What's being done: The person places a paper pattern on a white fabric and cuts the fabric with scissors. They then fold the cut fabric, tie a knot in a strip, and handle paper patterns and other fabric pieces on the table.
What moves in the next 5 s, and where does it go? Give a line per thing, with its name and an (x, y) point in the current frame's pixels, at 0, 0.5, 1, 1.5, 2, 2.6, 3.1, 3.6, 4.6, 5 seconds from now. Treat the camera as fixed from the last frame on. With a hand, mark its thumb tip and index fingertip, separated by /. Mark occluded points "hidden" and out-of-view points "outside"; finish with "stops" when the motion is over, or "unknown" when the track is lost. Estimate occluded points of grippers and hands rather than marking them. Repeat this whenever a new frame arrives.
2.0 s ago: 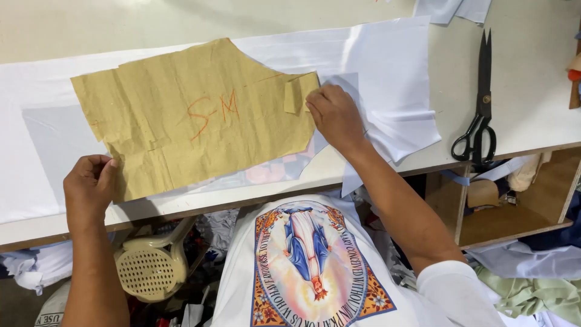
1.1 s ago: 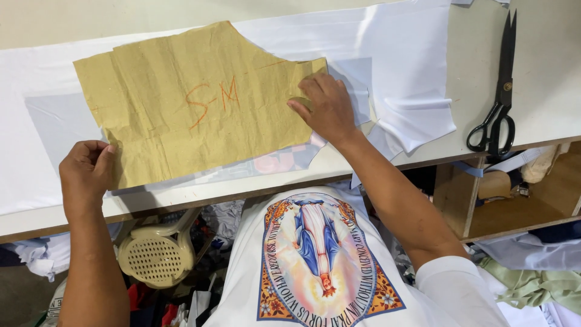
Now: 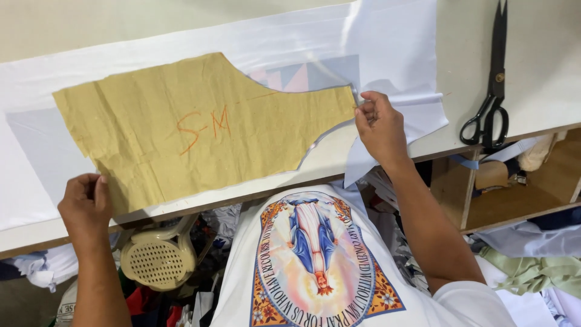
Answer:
brown paper pattern marked S-M: (182, 130) (180, 131) (182, 130) (181, 129) (184, 128) (182, 129) (192, 135) stops
large black tailor's scissors: (497, 84) (497, 84) (497, 84) (497, 84) (497, 84) (497, 84) (496, 81) (495, 114) (422, 102) (419, 86)
left hand: (101, 180)/(99, 179) (108, 182)/(105, 182) (106, 181)/(103, 181) (97, 174)/(96, 178) (98, 168)/(82, 164) (333, 116)/(336, 109) (331, 114)/(335, 107) (332, 113)/(339, 107) (333, 114)/(332, 112) (329, 113)/(328, 110)
right hand: (359, 113)/(362, 97) (355, 109)/(361, 95) (358, 105)/(360, 106) (358, 110)/(363, 115) (358, 111)/(364, 117) (360, 114)/(370, 111) (475, 129)/(506, 99) (510, 163)/(501, 112) (466, 129)/(431, 96) (467, 109)/(425, 78)

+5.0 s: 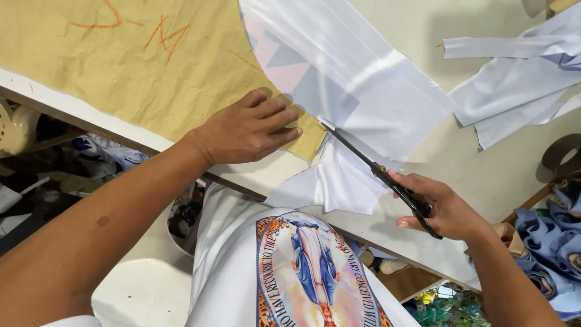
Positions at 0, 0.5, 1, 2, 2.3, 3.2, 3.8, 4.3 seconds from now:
large black tailor's scissors: (379, 172) (369, 165) (362, 159) (336, 144) (329, 143) (307, 141) (283, 130) (266, 120)
left hand: (292, 133)/(294, 129) (290, 132)/(293, 128) (289, 130)/(290, 126) (282, 132)/(281, 128) (280, 132)/(281, 128) (224, 87)/(230, 81) stops
right hand: (397, 223)/(389, 172) (382, 212)/(377, 164) (377, 206)/(370, 156) (346, 185)/(344, 143) (337, 188)/(339, 142) (306, 190)/(318, 142) (273, 181)/(293, 136) (248, 169)/(276, 124)

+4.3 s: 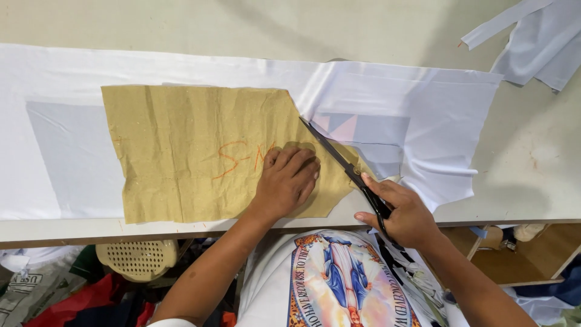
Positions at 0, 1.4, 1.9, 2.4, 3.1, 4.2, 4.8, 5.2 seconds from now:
brown paper pattern marked S-M: (227, 154) (227, 154) (218, 145) (116, 87) outside outside stops
large black tailor's scissors: (353, 174) (427, 194) (452, 175) (475, 168) (477, 176) (388, 162) (385, 145) (378, 135)
left hand: (317, 171)/(317, 166) (268, 149)/(269, 149) (140, 153)/(140, 151) outside/(19, 98) outside (307, 159)/(308, 142) stops
right hand: (358, 215)/(361, 173) (422, 240)/(442, 198) (436, 211)/(467, 182) (461, 203)/(489, 171) (463, 221)/(483, 180) (421, 198)/(398, 167) (416, 185)/(399, 157) (409, 168)/(401, 152)

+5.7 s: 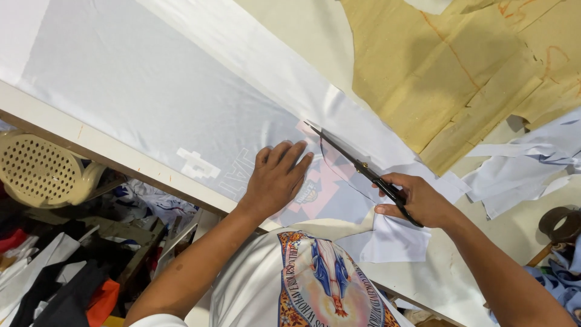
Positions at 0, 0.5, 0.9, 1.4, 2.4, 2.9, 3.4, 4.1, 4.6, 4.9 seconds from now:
large black tailor's scissors: (362, 169) (359, 163) (350, 155) (338, 145) (329, 155) (326, 152) (327, 150) stops
left hand: (302, 170)/(312, 156) (301, 169)/(310, 157) (300, 169)/(308, 157) (299, 169)/(308, 157) (272, 168)/(281, 154) (261, 151)/(268, 139) (254, 140)/(262, 129) (252, 137)/(262, 125) stops
right hand: (376, 210)/(376, 189) (372, 203)/(373, 187) (364, 194)/(365, 179) (352, 178)/(352, 168) (336, 194)/(343, 189) (336, 190)/(344, 185) (338, 190)/(345, 182) (337, 189)/(348, 184) (344, 188)/(352, 184) (338, 187)/(347, 180)

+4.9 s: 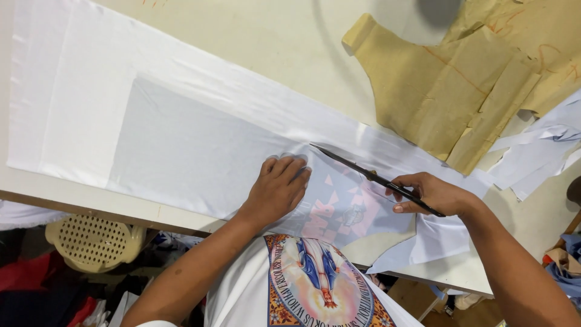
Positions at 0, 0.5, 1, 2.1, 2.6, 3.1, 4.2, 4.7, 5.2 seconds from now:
large black tailor's scissors: (372, 176) (361, 168) (348, 161) (319, 147) (315, 147) (313, 148) (311, 154) (313, 156) (328, 173)
left hand: (304, 182)/(310, 172) (304, 181)/(309, 172) (302, 180)/(306, 172) (301, 183)/(303, 175) (303, 184)/(307, 176) (303, 185)/(306, 175) (236, 164)/(241, 154) (240, 164)/(245, 158) (247, 171)/(252, 163)
right hand: (389, 209)/(393, 199) (381, 200)/(381, 185) (367, 195)/(370, 180) (335, 176)/(338, 164) (336, 179)/(340, 169) (333, 179)/(338, 171) (326, 188)/(337, 183) (329, 193)/(341, 186) (337, 206)/(351, 200)

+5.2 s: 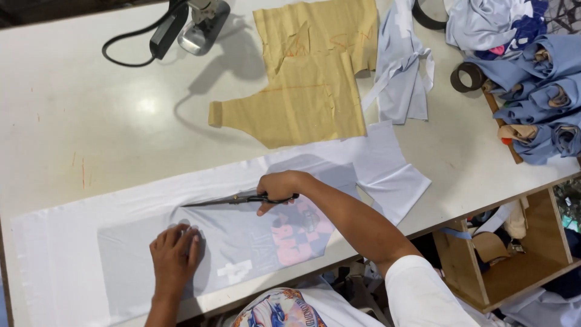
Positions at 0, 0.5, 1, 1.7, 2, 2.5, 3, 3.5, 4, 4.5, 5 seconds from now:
large black tailor's scissors: (236, 199) (234, 200) (232, 198) (218, 200) (214, 201) (198, 203) (182, 205) (171, 208) (157, 216) (222, 275) outside
left hand: (196, 239)/(197, 231) (194, 244)/(190, 234) (191, 242)/(190, 231) (181, 241)/(182, 232) (178, 241)/(180, 233) (177, 242)/(177, 235) (173, 242)/(177, 238) (175, 243)/(176, 240) (175, 247)/(175, 243) outside/(28, 324) outside
right hand: (258, 215)/(271, 206) (257, 213)/(267, 207) (253, 210)/(261, 201) (236, 214)/(243, 202) (232, 209)/(237, 202) (215, 215)/(221, 208) (199, 219)/(205, 208) (188, 221)/(195, 211) (173, 233)/(187, 224) (234, 314)/(238, 302) outside

